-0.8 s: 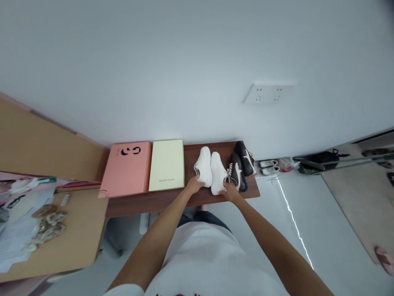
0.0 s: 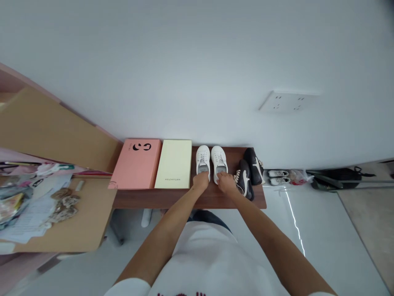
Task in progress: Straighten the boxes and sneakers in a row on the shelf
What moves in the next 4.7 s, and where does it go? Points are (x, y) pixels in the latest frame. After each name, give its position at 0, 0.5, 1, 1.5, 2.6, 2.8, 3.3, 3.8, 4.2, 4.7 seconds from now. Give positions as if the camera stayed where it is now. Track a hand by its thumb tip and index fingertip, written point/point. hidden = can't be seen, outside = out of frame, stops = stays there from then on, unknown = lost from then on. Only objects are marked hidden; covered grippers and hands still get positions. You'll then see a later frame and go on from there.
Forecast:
black sneaker with cream laces: (244, 180) (244, 180) (244, 180) (244, 180) (244, 175) (240, 168) (236, 161) (237, 162) (238, 162) (235, 164)
left hand: (206, 181)/(208, 177) (205, 177)/(206, 176) (205, 176)/(206, 175) (224, 174)/(224, 170) (244, 196)/(241, 196) (245, 188)/(242, 187) (241, 180)/(239, 179) (243, 177)/(240, 175) (232, 178)/(231, 178) (195, 195)/(198, 192)
right hand: (218, 181)/(218, 180) (216, 179)/(215, 177) (213, 179)/(214, 177) (228, 169)/(229, 169) unknown

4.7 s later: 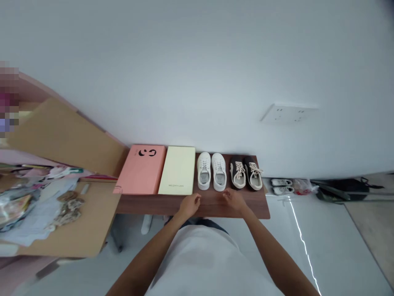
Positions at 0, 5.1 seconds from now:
left hand: (198, 202)/(201, 200) (246, 187)/(245, 184)

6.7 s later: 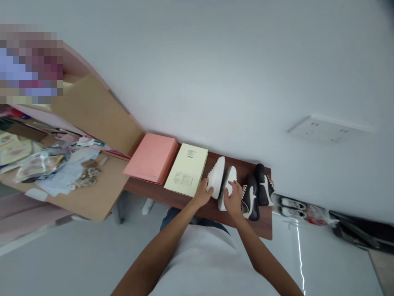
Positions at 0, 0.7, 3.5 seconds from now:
left hand: (210, 187)/(206, 178) (128, 167)/(132, 163) (121, 157)/(130, 159)
right hand: (226, 189)/(227, 182) (154, 172)/(164, 169) (147, 167)/(155, 168)

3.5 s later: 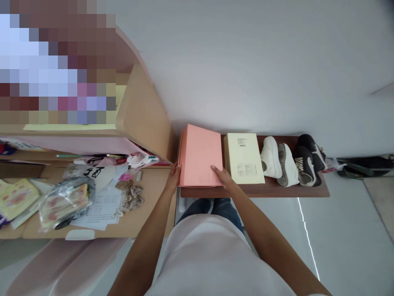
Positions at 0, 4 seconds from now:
left hand: (180, 165)/(182, 164) (189, 159)/(183, 153)

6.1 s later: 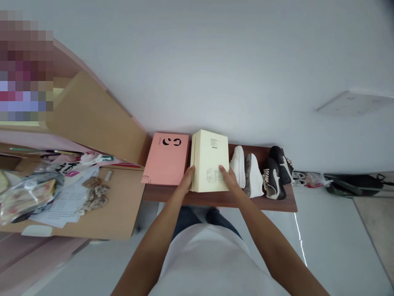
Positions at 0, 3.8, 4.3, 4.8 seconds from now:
right hand: (221, 167)/(221, 166) (217, 164)/(216, 165) (216, 163)/(215, 164) (219, 162)/(222, 157)

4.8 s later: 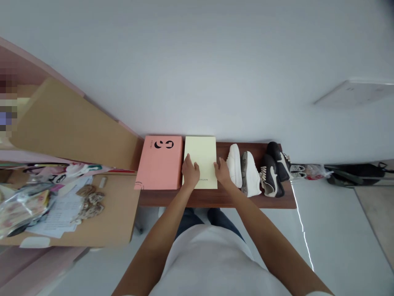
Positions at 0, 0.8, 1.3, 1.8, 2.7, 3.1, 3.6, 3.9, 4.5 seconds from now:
white sneaker: (234, 165) (231, 165) (232, 165) (229, 162) (222, 158) stops
white sneaker: (251, 174) (250, 174) (249, 174) (248, 167) (241, 159) stops
left hand: (194, 164)/(187, 154) (230, 180)/(224, 171) (237, 185)/(232, 180) (234, 181)/(231, 177) (231, 176)/(230, 174) (228, 176)/(227, 174) (235, 171)/(233, 169) (247, 171)/(245, 168) (271, 193)/(265, 189)
right hand: (213, 163)/(216, 157) (258, 181)/(259, 174) (251, 194)/(251, 189) (249, 189)/(249, 186) (243, 177)/(240, 176) (243, 177)/(238, 176) (243, 172)/(241, 172) (259, 169)/(258, 169) (292, 178)/(292, 172)

